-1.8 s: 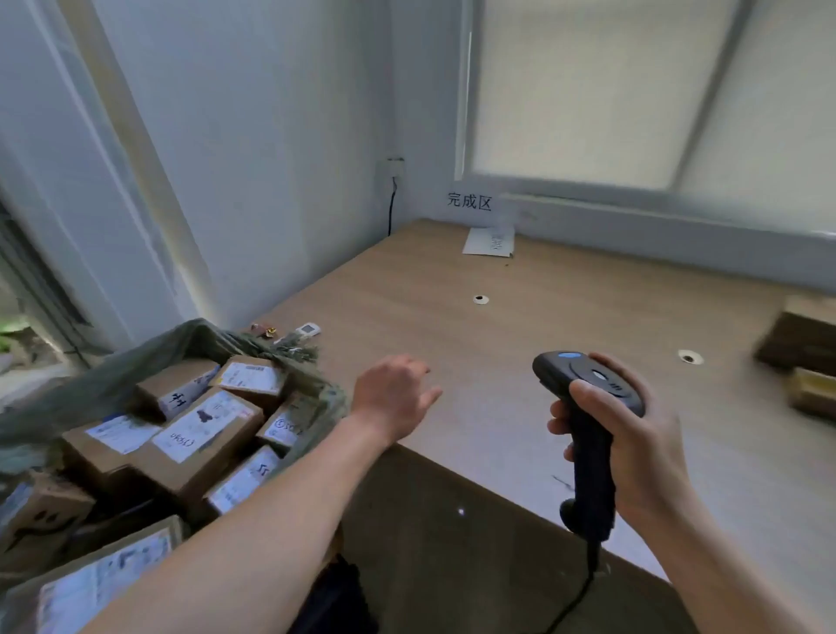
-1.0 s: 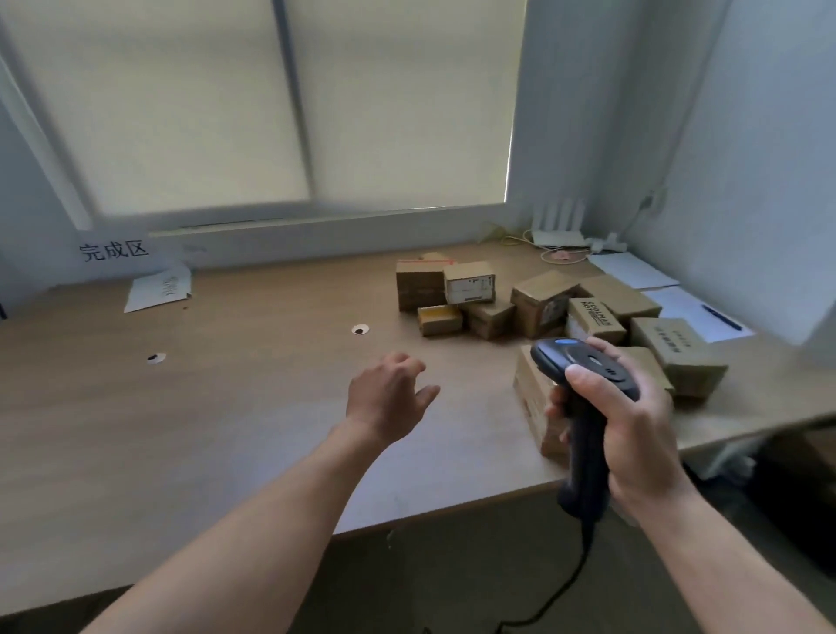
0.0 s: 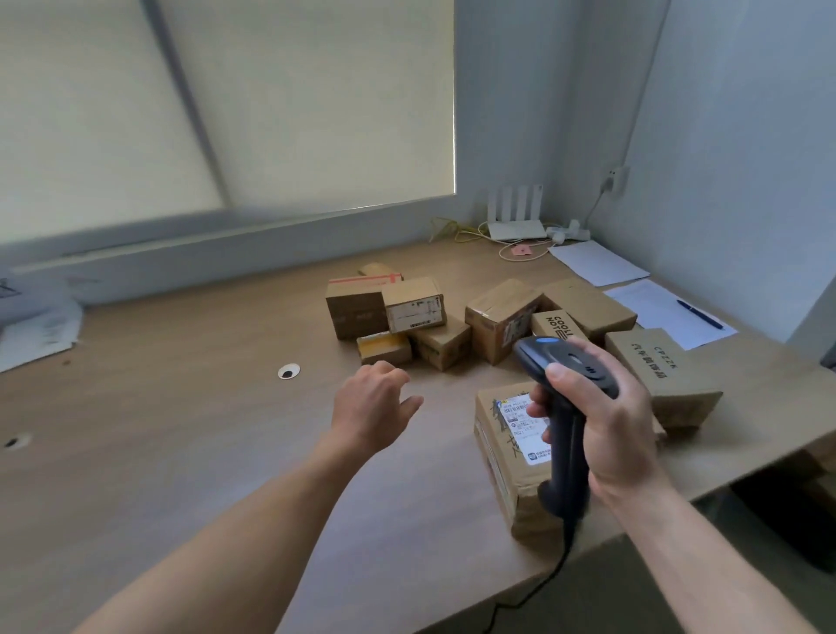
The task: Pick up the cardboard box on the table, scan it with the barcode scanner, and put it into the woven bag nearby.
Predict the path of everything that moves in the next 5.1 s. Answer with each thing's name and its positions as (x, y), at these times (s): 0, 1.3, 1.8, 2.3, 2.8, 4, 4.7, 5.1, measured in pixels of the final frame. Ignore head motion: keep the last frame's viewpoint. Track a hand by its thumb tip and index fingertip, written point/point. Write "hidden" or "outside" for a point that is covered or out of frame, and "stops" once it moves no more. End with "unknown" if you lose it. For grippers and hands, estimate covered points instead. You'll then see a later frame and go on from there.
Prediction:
black barcode scanner: (566, 403) (446, 311) (440, 321) (400, 365) (290, 441) outside outside outside
small cardboard box with white label: (413, 303) (413, 299) (411, 309) (342, 367) (201, 404) outside outside outside
left hand: (421, 391)/(407, 376) (401, 317)/(401, 295) (397, 325)/(398, 298) (329, 389)/(325, 363) (192, 450)/(177, 409) outside outside outside
right hand: (552, 369)/(555, 335) (431, 294)/(450, 282) (427, 303)/(445, 291) (381, 344)/(400, 322) (246, 426)/(282, 372) outside outside outside

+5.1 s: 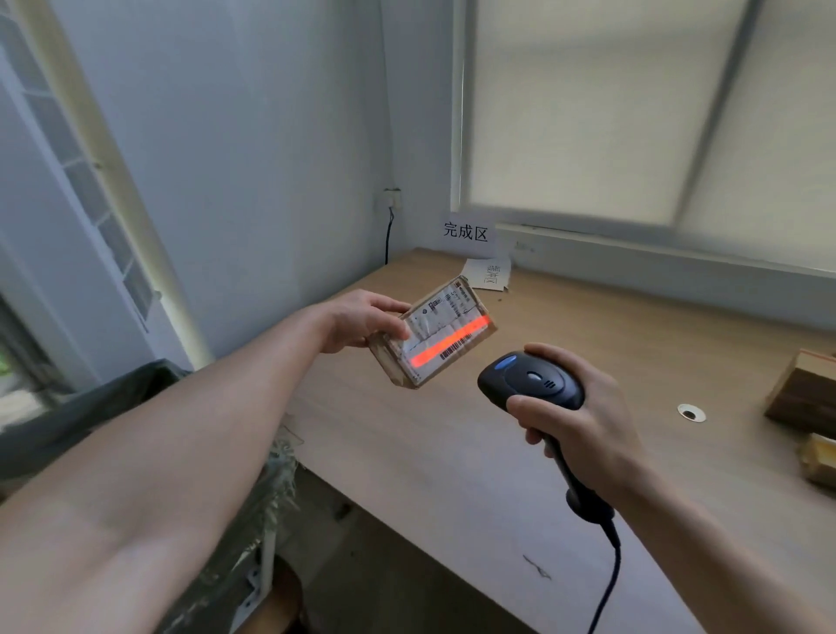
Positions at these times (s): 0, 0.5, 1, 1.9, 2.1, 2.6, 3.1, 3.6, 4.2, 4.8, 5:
black barcode scanner: (541, 405) (515, 444) (374, 420) (160, 408) (137, 413) (100, 419) (148, 415) (249, 402) (744, 530) outside outside
small cardboard box with white label: (435, 332) (394, 367) (286, 367) (57, 421) (14, 435) outside (18, 447) (17, 451) hidden hidden hidden
left hand: (404, 339)/(416, 313) (366, 371)/(375, 339) (267, 374)/(287, 344) (55, 439)/(72, 404) (8, 450)/(17, 418) (26, 437)/outside (32, 473)/(9, 452) (183, 400)/(165, 385) (534, 435)/(511, 401) outside outside
right hand: (511, 409)/(518, 354) (485, 459)/(484, 385) (345, 436)/(354, 374) (130, 414)/(153, 373) (101, 423)/(132, 377) (72, 429)/(89, 388) (114, 423)/(145, 383) (220, 403)/(250, 362) (705, 506)/(734, 446) outside outside

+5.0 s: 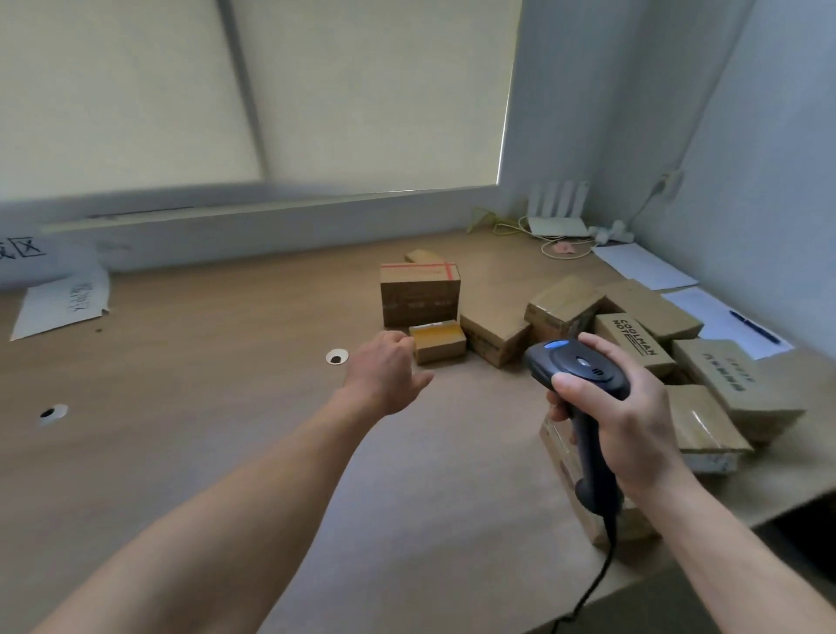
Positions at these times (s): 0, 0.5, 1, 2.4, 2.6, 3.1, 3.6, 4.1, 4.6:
black barcode scanner: (581, 399) (507, 333) (505, 342) (448, 497) (409, 507) (203, 505) (60, 547) (39, 625) outside
small box with yellow tape: (438, 341) (438, 341) (447, 336) (339, 513) (321, 514) (163, 447) (31, 458) outside outside
left hand: (431, 367)/(410, 347) (432, 341)/(422, 330) (438, 350)/(438, 334) (318, 541)/(321, 524) (288, 527)/(304, 497) (108, 470)/(135, 431) outside outside outside
right hand: (556, 377)/(578, 332) (490, 320)/(508, 298) (488, 332)/(507, 318) (417, 489)/(438, 429) (376, 504)/(405, 436) (142, 536)/(202, 427) outside/(39, 472) outside outside

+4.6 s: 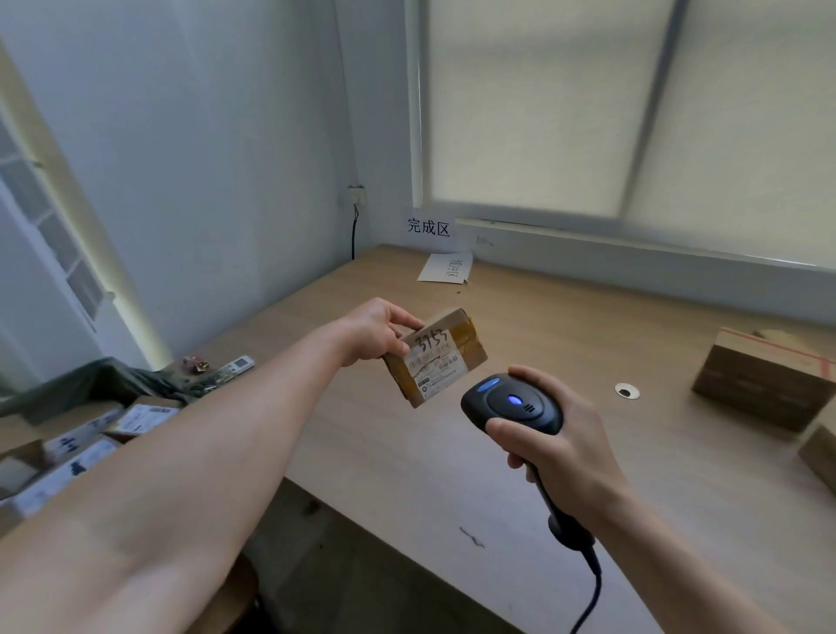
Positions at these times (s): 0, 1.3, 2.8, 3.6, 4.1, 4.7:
black barcode scanner: (521, 425) (96, 434) (5, 481) (423, 462) outside hidden
small box with yellow tape: (435, 357) (69, 446) outside hidden hidden hidden
left hand: (403, 354)/(421, 332) (16, 464)/(51, 428) outside (362, 393)/(363, 378) (791, 547)/(761, 495) outside
right hand: (490, 432)/(501, 374) (42, 437)/(105, 390) outside/(2, 441) (394, 449)/(435, 400) outside unknown

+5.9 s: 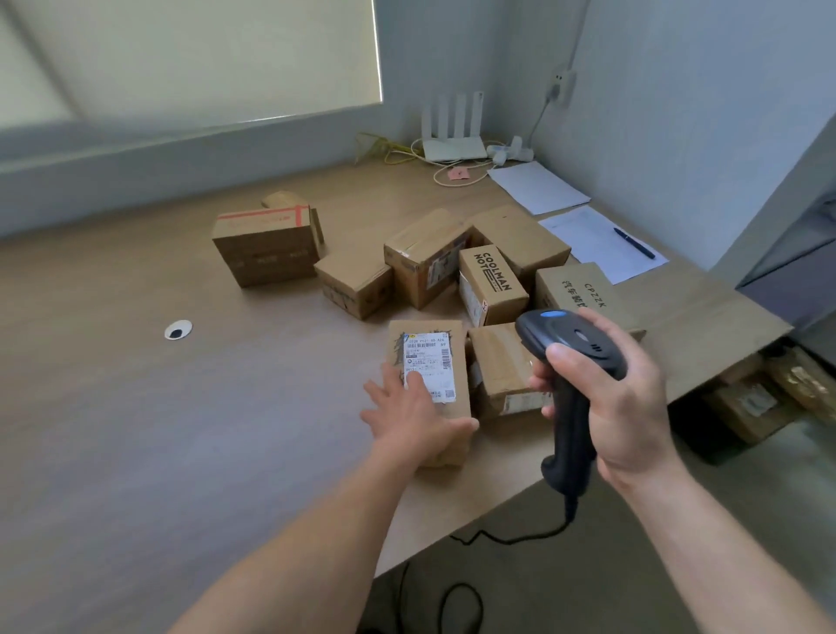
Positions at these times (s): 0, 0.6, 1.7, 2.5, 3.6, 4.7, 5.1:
black barcode scanner: (571, 374) (556, 414) (254, 481) (87, 459) (78, 558) hidden hidden
large taped cardboard box with shipping label: (428, 386) (352, 388) (278, 402) (135, 397) (71, 439) hidden hidden
left hand: (478, 421)/(416, 379) (370, 458)/(347, 397) (229, 461)/(193, 384) (65, 483)/outside (12, 560)/outside unknown
right hand: (543, 347)/(566, 308) (527, 387)/(546, 349) (239, 442)/(252, 395) (6, 439)/(81, 355) outside/(42, 433) unknown

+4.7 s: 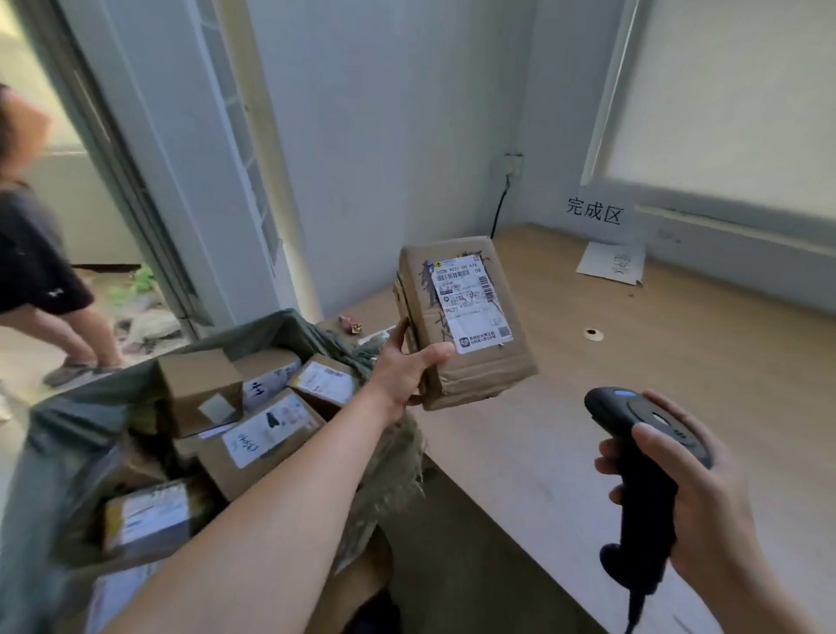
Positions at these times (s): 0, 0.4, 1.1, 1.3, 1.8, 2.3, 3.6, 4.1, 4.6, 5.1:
black barcode scanner: (645, 460) (494, 392) (464, 371) (484, 381) (629, 424) outside hidden hidden hidden hidden
large taped cardboard box with shipping label: (464, 322) (308, 327) (287, 354) (285, 353) (291, 355) (291, 355) hidden hidden hidden hidden
left hand: (458, 349)/(433, 319) (299, 328)/(284, 327) (263, 331)/(244, 343) (269, 318)/(237, 313) (422, 317)/(409, 291) (805, 440)/(765, 389) unknown
right hand: (631, 432)/(633, 397) (478, 374)/(483, 344) (440, 343)/(463, 332) (469, 366)/(474, 339) (612, 398)/(620, 366) outside unknown

